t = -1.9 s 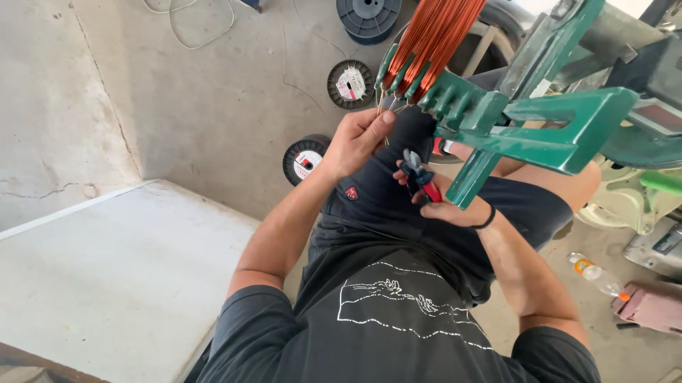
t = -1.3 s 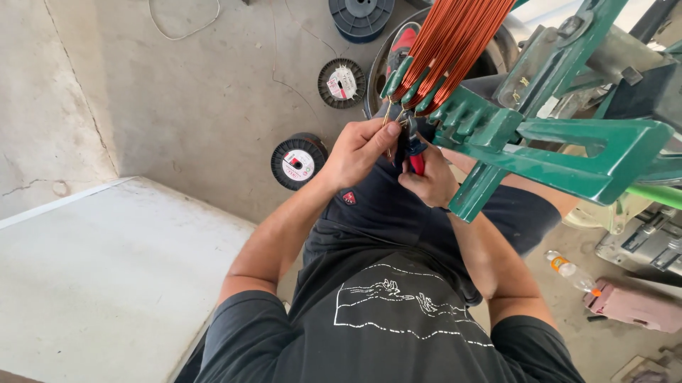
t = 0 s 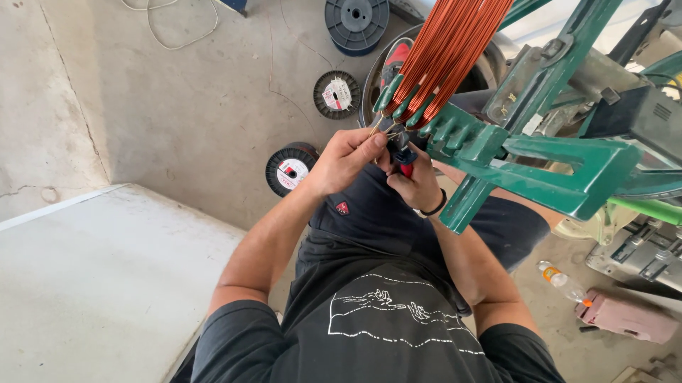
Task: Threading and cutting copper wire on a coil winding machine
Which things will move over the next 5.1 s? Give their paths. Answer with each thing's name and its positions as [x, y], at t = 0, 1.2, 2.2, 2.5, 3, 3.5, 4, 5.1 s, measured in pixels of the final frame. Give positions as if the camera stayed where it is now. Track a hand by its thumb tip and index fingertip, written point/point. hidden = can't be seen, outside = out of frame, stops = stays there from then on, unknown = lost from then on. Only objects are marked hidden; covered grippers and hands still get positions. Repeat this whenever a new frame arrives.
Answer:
red and blue cutting pliers: [403, 152] [396, 154] [385, 152] [390, 144] [387, 141] [391, 150] [388, 141] [514, 236]
pale tie string ends: [384, 127] [379, 127] [370, 124] [369, 125] [368, 126] [372, 124] [370, 128] [492, 218]
left hand: [391, 134]/[381, 164] [377, 135]/[371, 162] [363, 127]/[357, 159] [363, 130]/[356, 161] [364, 129]/[356, 162] [366, 131]/[362, 162] [363, 131]/[360, 162] [490, 230]/[472, 224]
right hand: [390, 172]/[388, 165] [388, 173]/[379, 162] [388, 173]/[374, 150] [387, 165]/[373, 138] [384, 164]/[373, 147] [388, 171]/[375, 141] [388, 166]/[378, 145] [489, 249]/[500, 228]

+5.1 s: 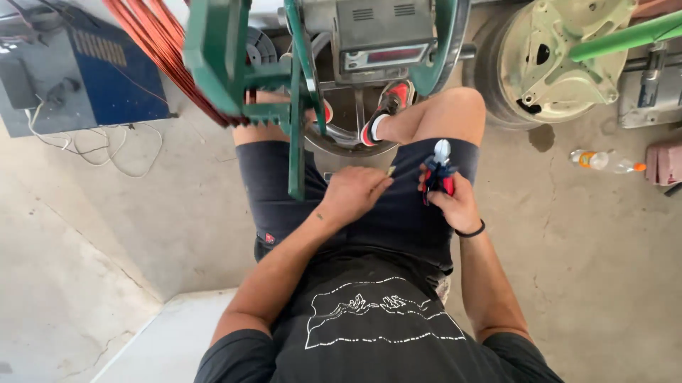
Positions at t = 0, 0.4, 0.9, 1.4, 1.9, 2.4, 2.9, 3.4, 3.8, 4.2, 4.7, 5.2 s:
red and blue cutting pliers: [439, 170] [443, 155] [445, 143] [417, 133] [375, 189] [334, 200] [334, 197] [332, 199] [330, 199] [334, 200] [336, 194] [345, 196]
green winding form with copper coils: [250, 69] [250, 69] [264, 82] [282, 55] [274, 73] [277, 77] [276, 76] [278, 86] [271, 83] [277, 89] [278, 78] [280, 77]
pale tie string ends: hidden hidden hidden [195, 137] [195, 137] [195, 137] [227, 120] [232, 121] [236, 115] [235, 120] [235, 116] [229, 124]
left hand: [393, 183]/[378, 187] [387, 92]/[371, 64] [347, 172]/[341, 147] [333, 132]/[328, 110] [217, 141]/[146, 113] [243, 148]/[228, 135] [248, 118]/[230, 104] [258, 152]/[264, 142] [261, 109]/[266, 113] [219, 160]/[218, 157] [262, 123]/[234, 110] [228, 132]/[259, 147]
right hand: [425, 195]/[422, 171] [432, 180]/[426, 153] [429, 170]/[427, 147] [411, 155]/[413, 147] [356, 198]/[357, 179] [317, 209]/[314, 177] [319, 207]/[317, 177] [318, 206]/[313, 178] [318, 207]/[314, 178] [318, 203]/[313, 176] [324, 201]/[320, 175] [329, 206]/[328, 176]

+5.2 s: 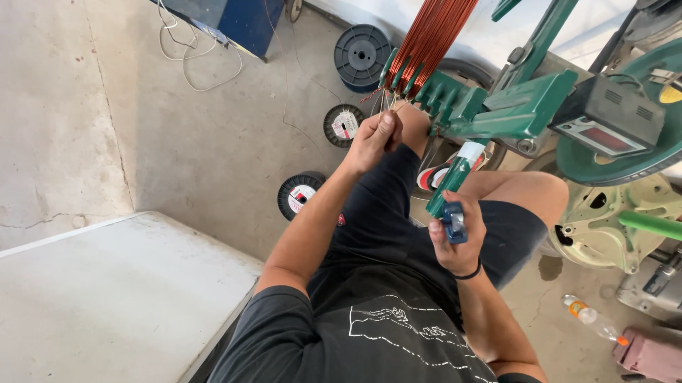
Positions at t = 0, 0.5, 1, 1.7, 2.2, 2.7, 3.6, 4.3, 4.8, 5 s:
red and blue cutting pliers: [455, 221] [429, 192] [413, 138] [412, 129] [410, 128] [402, 129] [404, 121] stops
left hand: [390, 111]/[399, 138] [393, 112]/[392, 144] [393, 112]/[390, 144] [393, 110]/[386, 142] [394, 113]/[388, 143] [384, 110]/[380, 141] [384, 113]/[380, 145] [383, 109]/[379, 142] [380, 110]/[387, 140] [380, 108]/[386, 138]
right hand: [435, 222]/[449, 196] [415, 205]/[416, 188] [405, 156]/[403, 135] [402, 148]/[401, 132] [398, 142]/[396, 128] [394, 149]/[389, 135] [391, 140]/[391, 124] [384, 131]/[385, 116] [392, 129]/[396, 128] [390, 129]/[394, 129]

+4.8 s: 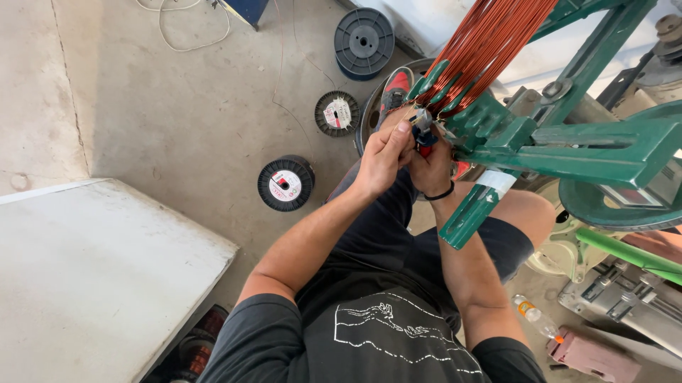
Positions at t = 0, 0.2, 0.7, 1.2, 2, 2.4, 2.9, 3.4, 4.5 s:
red and blue cutting pliers: [423, 129] [422, 128] [423, 128] [417, 127] [416, 129] [414, 124] [412, 124] [412, 124] [494, 261]
pale tie string ends: [409, 116] [407, 117] [408, 115] [400, 112] [405, 115] [399, 116] [394, 114] [394, 116] hidden
left hand: [405, 122]/[405, 153] [405, 120]/[406, 152] [406, 121]/[406, 153] [402, 121]/[406, 150] [401, 121]/[412, 137] [392, 122]/[402, 139] [389, 121]/[399, 139] [389, 122]/[398, 140] [520, 160]/[522, 146]
right hand: [407, 139]/[410, 138] [405, 139]/[409, 139] [404, 140]/[409, 131] [406, 147]/[404, 126] [405, 150]/[411, 124] [395, 149]/[395, 132] [395, 145]/[389, 132] [393, 126]/[393, 125] [479, 282]/[480, 252]

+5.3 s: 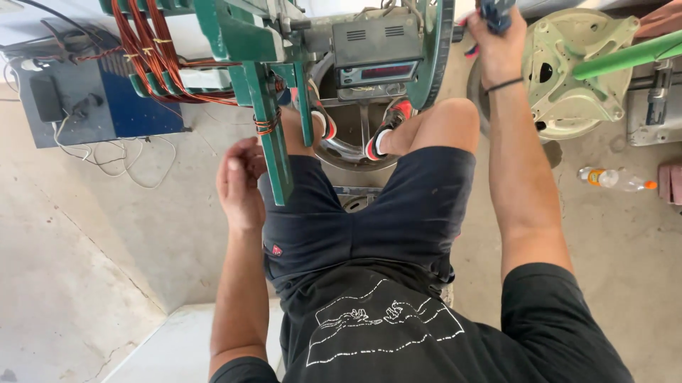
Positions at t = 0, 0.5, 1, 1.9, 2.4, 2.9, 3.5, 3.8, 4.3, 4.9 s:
green winding form with copper coils: [229, 59] [241, 57] [279, 49] [315, 47] stops
copper lead wire strands: [265, 124] [265, 124] [265, 124] [256, 161] [256, 161] [242, 171] [270, 169] [318, 146] [264, 127] [252, 116]
left hand: [233, 161]/[249, 143] [262, 171]/[252, 102] [308, 180]/[282, 110] [274, 152]/[267, 125] [264, 162]/[248, 144] [236, 174]/[258, 148] [270, 189]/[283, 177] [336, 176]/[335, 154] [342, 211]/[350, 188] [249, 118]/[270, 115]
right hand: [464, 18]/[477, 5] outside [412, 143]/[410, 140] [270, 170]/[286, 151] [296, 154]/[309, 148] [289, 160]/[297, 151] [311, 154]/[321, 140] [347, 119]/[337, 115] [312, 106]/[342, 126] [291, 129]/[301, 130]

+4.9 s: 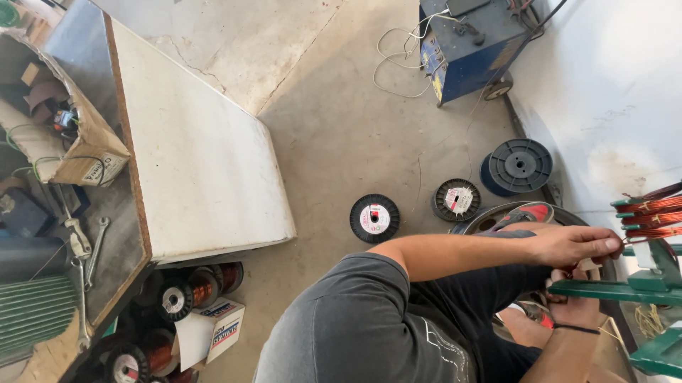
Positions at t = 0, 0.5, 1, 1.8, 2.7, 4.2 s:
green winding form with copper coils: [652, 266] [652, 266] [652, 266] [644, 276] [628, 278] [634, 274]
copper lead wire strands: [618, 247] [639, 245] [638, 240] [614, 241] [560, 271] [536, 268]
left hand: [615, 244]/[617, 260] [634, 246]/[630, 260] [632, 244]/[636, 256] [600, 246]/[600, 264] [541, 273]/[548, 291] [478, 286]/[478, 299]
right hand: [577, 264]/[578, 274] [585, 262]/[568, 268] [604, 275]/[584, 279] [605, 273]/[636, 284] [598, 268]/[618, 271] [589, 263]/[609, 266]

